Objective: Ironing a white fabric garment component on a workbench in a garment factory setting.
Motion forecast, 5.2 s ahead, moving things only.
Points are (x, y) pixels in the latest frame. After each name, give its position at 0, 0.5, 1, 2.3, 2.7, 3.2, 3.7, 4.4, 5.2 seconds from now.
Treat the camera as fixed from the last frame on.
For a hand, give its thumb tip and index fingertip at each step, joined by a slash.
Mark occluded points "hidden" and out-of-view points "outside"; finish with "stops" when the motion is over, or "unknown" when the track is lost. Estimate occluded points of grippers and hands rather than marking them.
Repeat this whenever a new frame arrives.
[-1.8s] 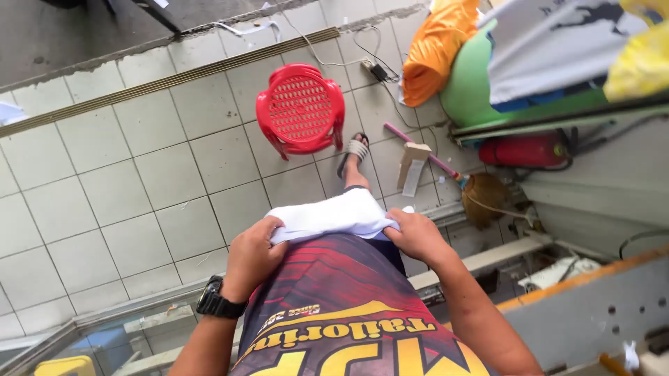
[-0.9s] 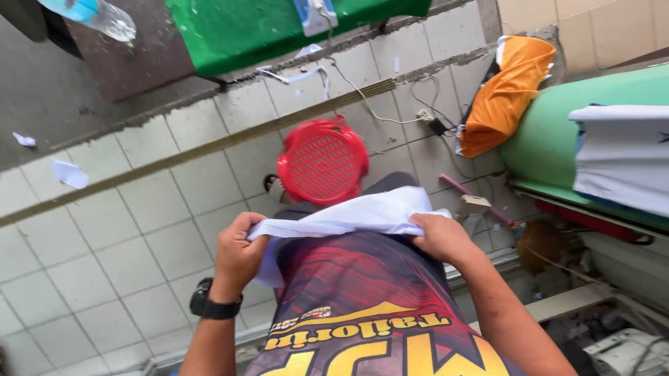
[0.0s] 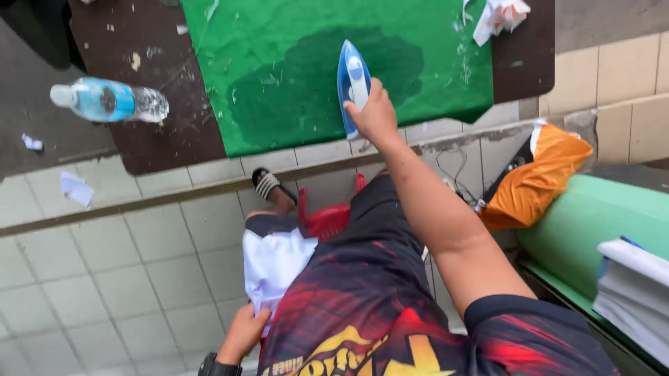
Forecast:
white fabric garment piece: (276, 266) (266, 229) (278, 212) (276, 219) stops
blue and white steam iron: (355, 88) (441, 73) (548, 100) (538, 159) (536, 158) (532, 150) (528, 142) (526, 129) (464, 90)
left hand: (267, 309)/(268, 318) (259, 266)/(257, 278) (279, 246)/(274, 258) (276, 251)/(268, 260) (276, 249)/(266, 257) (276, 250)/(266, 257) (277, 250)/(267, 257) (278, 250)/(268, 258) (277, 253)/(272, 266)
right hand: (346, 104)/(372, 82) (426, 79)/(441, 72) (498, 124)/(510, 113) (523, 147)/(534, 161) (517, 145)/(529, 161) (508, 140)/(520, 151) (509, 134)/(515, 144) (513, 124)/(517, 136) (440, 80)/(452, 96)

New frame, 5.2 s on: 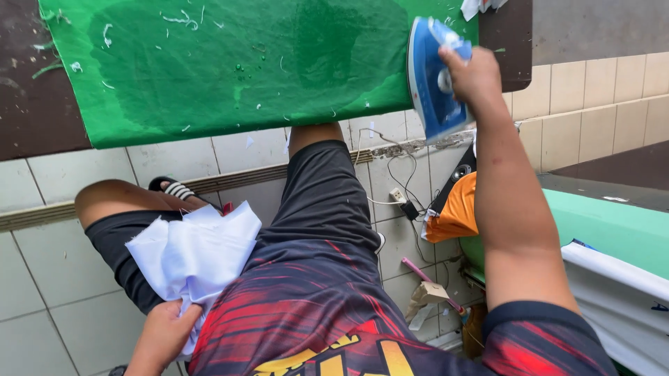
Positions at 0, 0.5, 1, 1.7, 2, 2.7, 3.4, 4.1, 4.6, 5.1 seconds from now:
blue and white steam iron: (439, 79) (445, 113) (457, 42) (504, 161) (504, 144) (422, 88) (426, 110) (539, 149) (557, 151) (526, 106)
left hand: (198, 304)/(187, 328) (194, 301)/(184, 324) (197, 295)/(188, 318) (198, 295)/(189, 319) (196, 298)/(191, 318) (197, 299)/(191, 318) (197, 291)/(191, 314) (195, 293)/(189, 311) (196, 295)/(190, 319) (196, 295)/(189, 319)
right hand: (441, 48)/(452, 71) (449, 91)/(462, 113) outside/(472, 26) (521, 137)/(522, 156) (523, 120)/(526, 142) (427, 58)/(440, 77) (432, 90)/(440, 107) (609, 148)/(563, 161) (636, 157)/(582, 166) (570, 86)/(559, 109)

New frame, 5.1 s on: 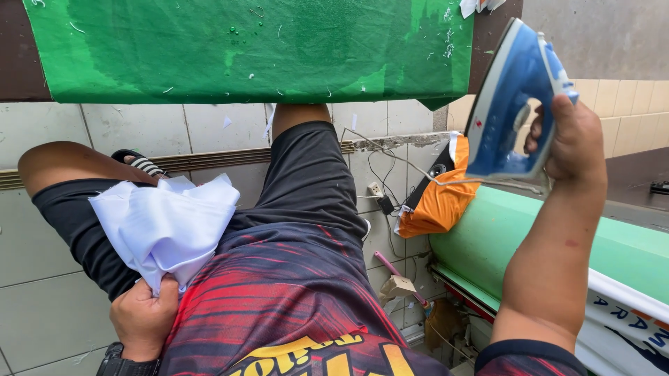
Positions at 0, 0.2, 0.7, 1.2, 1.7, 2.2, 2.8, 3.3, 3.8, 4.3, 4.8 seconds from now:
blue and white steam iron: (514, 107) (497, 87) (462, 86) (455, 83) (463, 80) (466, 82) (453, 96) (442, 70) stops
right hand: (557, 91)/(543, 113) (533, 76)/(523, 95) (486, 73)/(485, 89) (477, 77)/(477, 89) (491, 82)/(480, 91) (492, 84)/(482, 94) (469, 72)/(470, 90) (457, 35)/(457, 57) (467, 25)/(469, 43) (531, 63)/(520, 78) (446, 50)/(457, 59)

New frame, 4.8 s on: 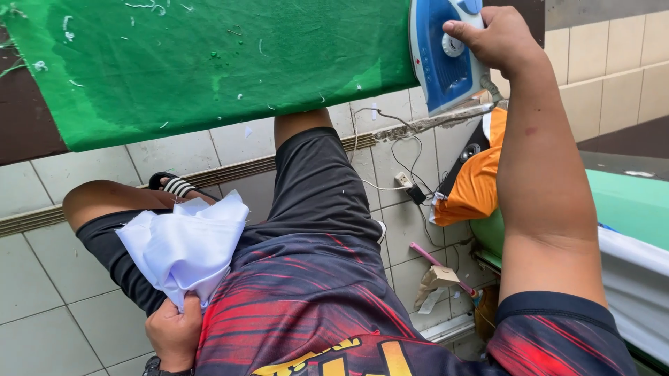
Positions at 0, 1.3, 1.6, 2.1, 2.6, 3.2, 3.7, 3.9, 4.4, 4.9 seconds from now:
white fabric garment piece: (184, 244) (186, 247) (186, 248) (198, 244) (201, 236) (205, 235) (199, 235) (202, 216) (155, 255) (117, 254)
blue and white steam iron: (446, 48) (447, 43) (446, 42) (447, 35) (448, 42) (450, 41) (443, 44) stops
left hand: (187, 295)/(182, 317) (189, 295)/(185, 316) (189, 296)/(185, 317) (202, 292)/(197, 302) (200, 280)/(198, 291) (205, 277)/(204, 288) (222, 249)/(212, 272) (246, 244)/(220, 270) (137, 322)/(102, 286) (53, 348)/(62, 351)
right hand: (446, 28)/(464, 33) (449, 17)/(470, 28) (448, 18)/(465, 16) (449, 18)/(468, 27) (450, 17)/(458, 31) (452, 18)/(465, 29) (405, 32)/(416, 22) (269, 246)/(222, 185) (204, 228)/(198, 222) (188, 196)/(185, 183)

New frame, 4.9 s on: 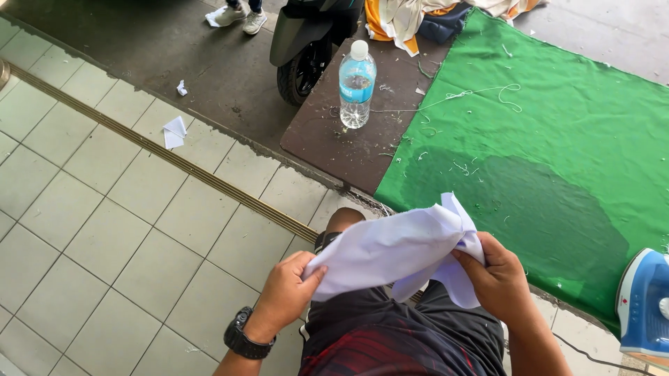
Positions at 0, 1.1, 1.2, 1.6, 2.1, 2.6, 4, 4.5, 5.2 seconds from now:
white fabric garment piece: (397, 251) (322, 306) (324, 296) (360, 269) (421, 225) (590, 107) (553, 125) (570, 101) (613, 66)
left hand: (323, 268)/(318, 274) (317, 324)/(325, 320) (312, 327)/(314, 330) (322, 292)/(331, 279) (369, 193)/(390, 185) outside (453, 106)/(438, 93) (458, 83)/(456, 83) (476, 48)/(478, 39)
right hand: (458, 253)/(457, 246) (327, 322)/(295, 283) (351, 309)/(332, 285) (419, 269)/(412, 260) (493, 251)/(494, 250) outside (626, 164)/(637, 179) outside outside

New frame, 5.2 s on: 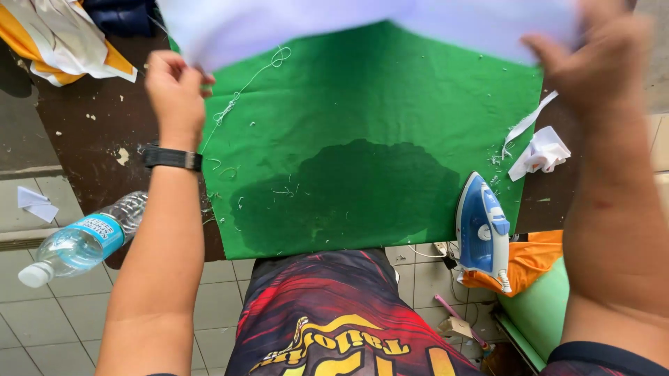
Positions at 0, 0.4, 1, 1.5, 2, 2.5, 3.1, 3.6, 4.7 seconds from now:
white fabric garment piece: (366, 16) (350, 54) (341, 61) (339, 62) (355, 69) (344, 60) (345, 41) (360, 31) (338, 8)
left hand: (193, 70)/(181, 62) (277, 109)/(269, 88) (309, 99)/(307, 94) (308, 129)/(300, 113) (246, 26)/(234, 8) unknown
right hand: (524, 31)/(579, 49) (475, 116)/(474, 109) (448, 26)/(458, 10) (471, 21)/(469, 22) (486, 11)/outside outside (455, 58)/(465, 62) outside/(497, 5) outside

